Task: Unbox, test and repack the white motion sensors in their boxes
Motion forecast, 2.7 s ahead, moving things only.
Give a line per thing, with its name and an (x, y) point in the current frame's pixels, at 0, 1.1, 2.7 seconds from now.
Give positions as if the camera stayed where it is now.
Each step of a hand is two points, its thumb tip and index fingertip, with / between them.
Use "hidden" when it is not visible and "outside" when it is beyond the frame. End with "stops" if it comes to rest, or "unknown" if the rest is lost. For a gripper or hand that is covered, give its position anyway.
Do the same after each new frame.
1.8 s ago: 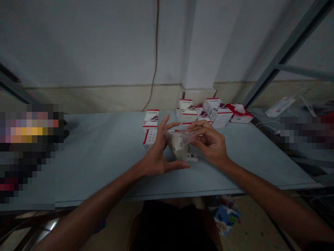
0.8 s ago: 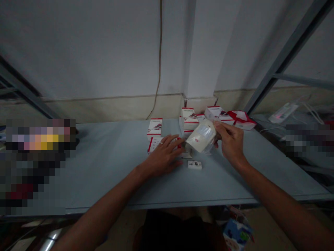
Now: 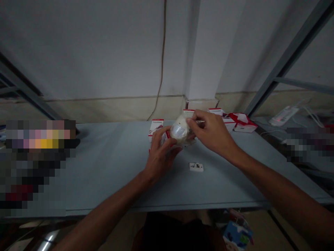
red and white sensor box: (166, 142) (171, 138) (175, 137)
left hand: (179, 147)/(177, 144) (176, 146)/(176, 138) (181, 149)/(177, 136)
right hand: (187, 120)/(191, 127) (195, 171)/(190, 169) (230, 122)/(224, 120)

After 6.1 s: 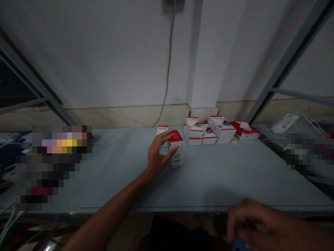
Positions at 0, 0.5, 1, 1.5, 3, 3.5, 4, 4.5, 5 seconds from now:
red and white sensor box: (176, 149) (170, 141) (209, 114) (207, 124) stops
red and white sensor box: (162, 132) (161, 132) (161, 132) (162, 132) (178, 148) (179, 152) (179, 151) (178, 150) (174, 145)
left hand: (177, 147)/(173, 136) (158, 133)/(160, 130) (169, 148)/(172, 140) (168, 145)/(170, 138) (183, 157)/(178, 139) (178, 152)/(176, 142) (181, 155)/(182, 136) (184, 168)/(181, 139) (180, 155)/(175, 136)
right hand: (226, 210)/(220, 217) (175, 159)/(174, 136) (208, 124)/(211, 113) (207, 131)/(208, 128) (191, 166)/(190, 162) (188, 168)/(180, 164) (191, 154)/(183, 152) (186, 157)/(186, 157) (204, 135)/(204, 138)

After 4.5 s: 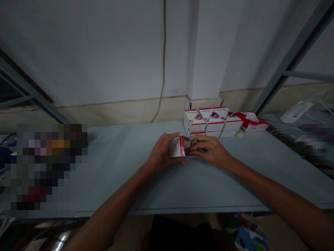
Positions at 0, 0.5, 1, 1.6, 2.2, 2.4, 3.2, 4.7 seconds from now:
red and white sensor box: (177, 146) (173, 140) (172, 141) (176, 145) (173, 151) stops
white motion sensor with antenna: hidden hidden (184, 138) (204, 130) (185, 138) (179, 133) (163, 125) (158, 124)
left hand: (186, 164)/(181, 133) (180, 151)/(174, 131) (179, 151)/(172, 132) (185, 158)/(179, 135) (183, 150)/(181, 129) (169, 141)/(174, 128) (150, 133)/(155, 129) (151, 126)/(147, 119)
right hand: (187, 153)/(187, 153) (207, 128)/(207, 131) (236, 107)/(233, 111) (245, 106)/(239, 114) (245, 112)/(237, 118) (257, 103)/(246, 110) (267, 96)/(264, 103) (288, 105)/(275, 111)

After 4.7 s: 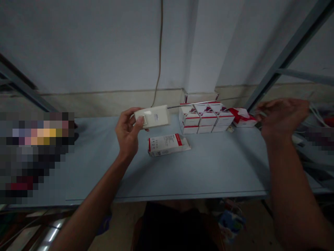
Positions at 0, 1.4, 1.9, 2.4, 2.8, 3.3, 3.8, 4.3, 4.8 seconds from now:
red and white sensor box: (166, 144) (166, 144) (166, 144) (166, 144) (166, 144) (166, 144) (166, 144) (169, 140) (167, 133)
small white mounting bracket: (230, 130) (260, 154) (262, 157) stops
white motion sensor with antenna: (152, 117) (159, 123) (159, 124) (164, 116) (160, 125) (178, 137) (191, 143) (195, 142) (188, 123)
left hand: (144, 119)/(140, 111) (151, 122)/(148, 117) (150, 121)/(148, 117) (150, 124)/(152, 111) (146, 115)/(156, 124) (183, 153)/(165, 114) (188, 156)/(176, 121) (171, 149)/(170, 127) (174, 142)/(166, 125)
right hand: (277, 103)/(264, 109) (255, 154)/(247, 154) (233, 103)/(225, 105) (240, 106)/(239, 113) (235, 107)/(226, 117) (220, 116)/(200, 119) (196, 134)/(193, 124) (191, 134)/(192, 136) (199, 126)/(201, 119)

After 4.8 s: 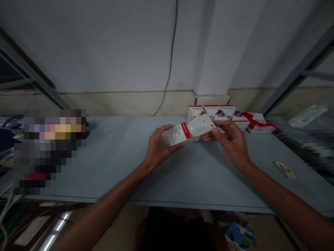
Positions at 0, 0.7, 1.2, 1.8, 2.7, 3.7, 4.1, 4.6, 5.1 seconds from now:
red and white sensor box: (176, 135) (182, 137) (183, 136) (176, 138) (173, 137) (175, 136) (176, 138) (175, 136) (177, 139)
small white mounting bracket: (285, 170) (285, 170) (277, 166) (269, 163) (179, 134) (203, 123) (224, 150) (221, 153) (221, 153)
white motion sensor with antenna: (198, 126) hidden hidden (175, 139) hidden (177, 135) (177, 135) hidden hidden
left hand: (183, 145)/(175, 126) (189, 149)/(179, 127) (184, 150)/(185, 132) (176, 139)/(173, 130) (182, 144)/(174, 125) (184, 145)/(175, 124) (183, 145)/(170, 117) (183, 143)/(178, 132) (189, 148)/(176, 126)
right hand: (211, 130)/(213, 122) (202, 144)/(196, 135) unknown

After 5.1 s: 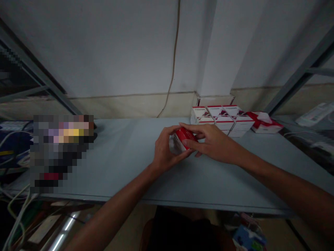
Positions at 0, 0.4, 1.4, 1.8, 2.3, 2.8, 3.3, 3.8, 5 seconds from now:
red and white sensor box: (182, 140) (179, 139) (181, 109) (203, 105) (204, 106) (207, 108) stops
left hand: (194, 149)/(181, 128) (190, 146)/(180, 127) (177, 105)/(172, 97) (198, 101)/(194, 95) unknown
right hand: (183, 141)/(176, 127) (176, 141)/(175, 126) (206, 131)/(203, 120) (235, 116)/(229, 113) (237, 117)/(231, 115) (215, 138)/(210, 140) (200, 140)/(198, 131) (197, 147)/(191, 142) (194, 147)/(193, 151)

